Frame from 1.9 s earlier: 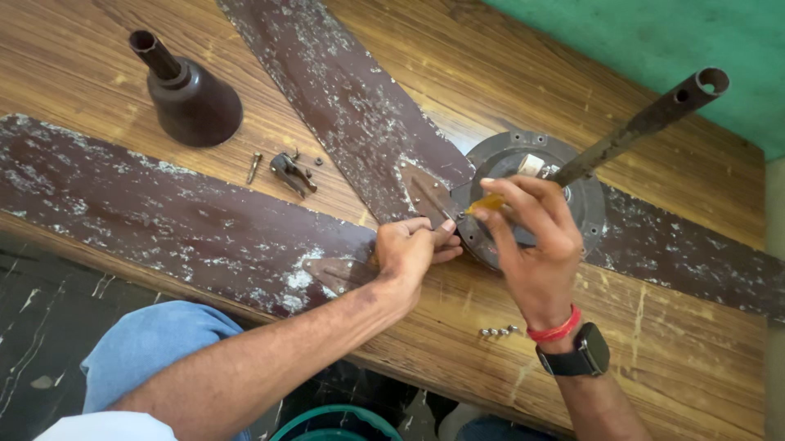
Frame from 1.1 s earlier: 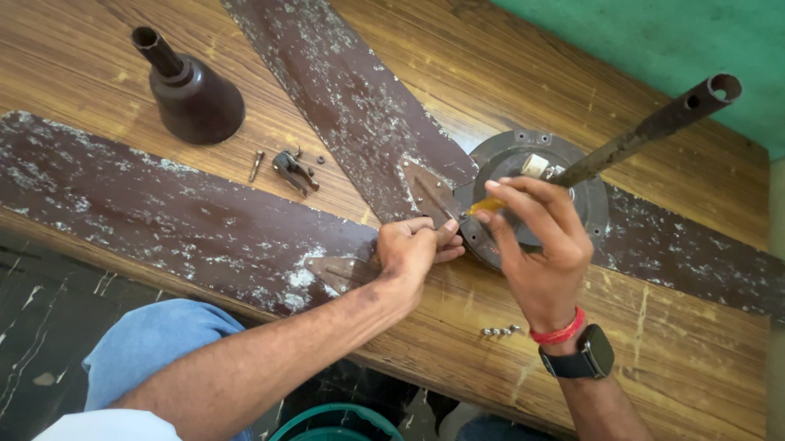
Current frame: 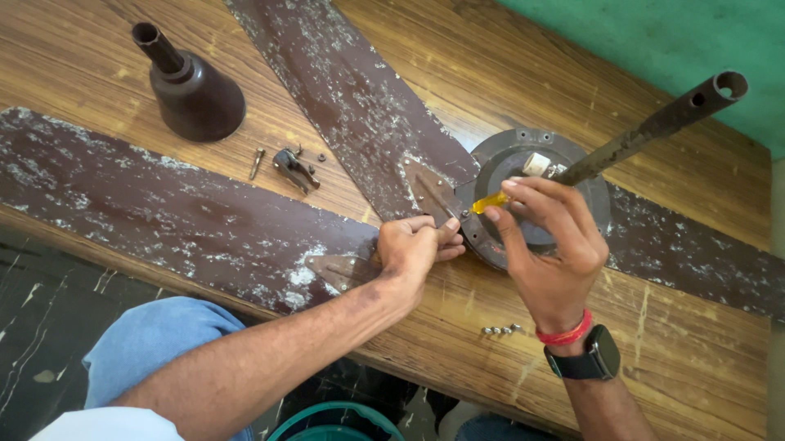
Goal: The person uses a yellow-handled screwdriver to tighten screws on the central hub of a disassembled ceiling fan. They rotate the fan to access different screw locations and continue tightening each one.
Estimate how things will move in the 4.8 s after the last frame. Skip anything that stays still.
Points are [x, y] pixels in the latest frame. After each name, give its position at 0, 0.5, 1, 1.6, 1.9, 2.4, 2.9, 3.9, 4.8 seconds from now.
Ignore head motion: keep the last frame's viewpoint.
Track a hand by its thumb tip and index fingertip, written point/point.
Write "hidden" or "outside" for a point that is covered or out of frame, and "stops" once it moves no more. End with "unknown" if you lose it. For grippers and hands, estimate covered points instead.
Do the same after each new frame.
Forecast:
left hand: [453, 219]/[450, 237] [452, 218]/[452, 235] [453, 218]/[451, 235] [453, 219]/[451, 235] [454, 219]/[452, 237] [453, 220]/[452, 236] [456, 227]/[439, 236] [455, 228]/[456, 216] [457, 230]/[463, 209]
right hand: [496, 208]/[509, 183] [501, 203]/[511, 180] [506, 204]/[515, 185] [503, 204]/[515, 186] [512, 202]/[521, 184] [513, 204]/[522, 185] [516, 202]/[524, 188] [499, 208]/[515, 194] [500, 204]/[513, 188]

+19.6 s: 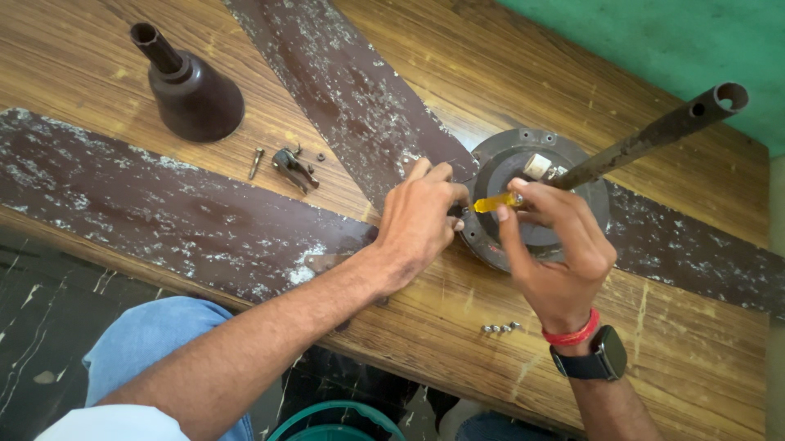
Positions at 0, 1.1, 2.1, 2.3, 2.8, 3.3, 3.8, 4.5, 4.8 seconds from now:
yellow-handled screwdriver: [494, 202] [495, 202] [496, 202] [499, 202] [537, 226] [540, 221] [542, 221] [541, 237] [549, 252]
worn brown fan blade: [347, 100] [348, 101] [345, 101] [344, 101] [341, 98] [332, 76] [321, 48] [312, 34] [312, 34]
small metal screw: [462, 211] [463, 211] [464, 209] [465, 206] hidden hidden hidden [379, 197] [377, 206]
left hand: [457, 227]/[466, 203] [458, 227]/[466, 204] [466, 220]/[462, 206] [466, 218]/[459, 203] [476, 210]/[474, 207] [434, 212]/[448, 206] [397, 158]/[407, 156] [359, 169]/[367, 164] [362, 171]/[367, 161]
right hand: [505, 207]/[519, 182] [507, 205]/[521, 180] [512, 203]/[519, 180] [517, 205]/[524, 182] [564, 199]/[560, 177] [567, 201]/[564, 177] [564, 204]/[563, 179] [563, 215]/[564, 190] [571, 225]/[570, 199]

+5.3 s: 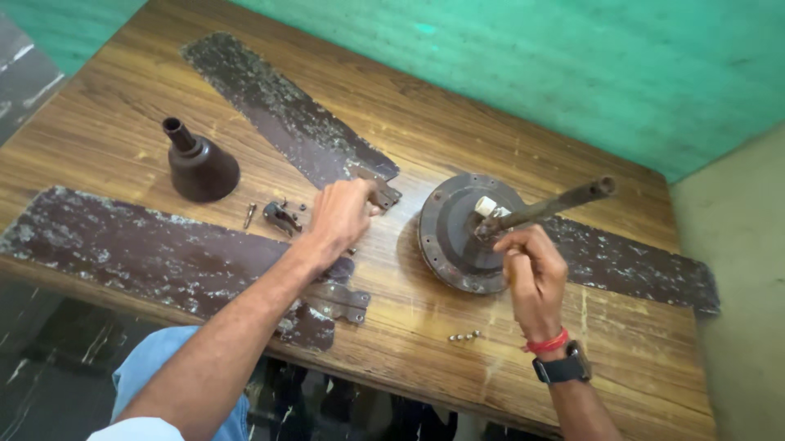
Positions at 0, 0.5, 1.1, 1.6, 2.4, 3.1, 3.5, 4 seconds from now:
yellow-handled screwdriver: [509, 285] [526, 301] [513, 326] [521, 308] [532, 281] hidden hidden hidden
fan motor hub with downrod: [488, 227] [488, 227] [497, 228] [487, 214] [483, 204] [477, 203] stops
worn brown fan blade: [619, 265] [619, 265] [619, 265] [619, 265] [619, 265] [620, 239] stops
left hand: [366, 204]/[378, 203] [518, 219]/[549, 143] [552, 201]/[569, 184] [532, 184]/[516, 141] [506, 144]/[510, 114] [511, 145]/[507, 106] [530, 147]/[515, 108] [551, 146]/[511, 125]
right hand: [517, 250]/[499, 247] [531, 267]/[507, 274] [518, 288]/[498, 292] [513, 286]/[499, 284] [526, 270]/[526, 251] [538, 249]/[548, 225] [548, 255]/[551, 244] [545, 256]/[555, 237]

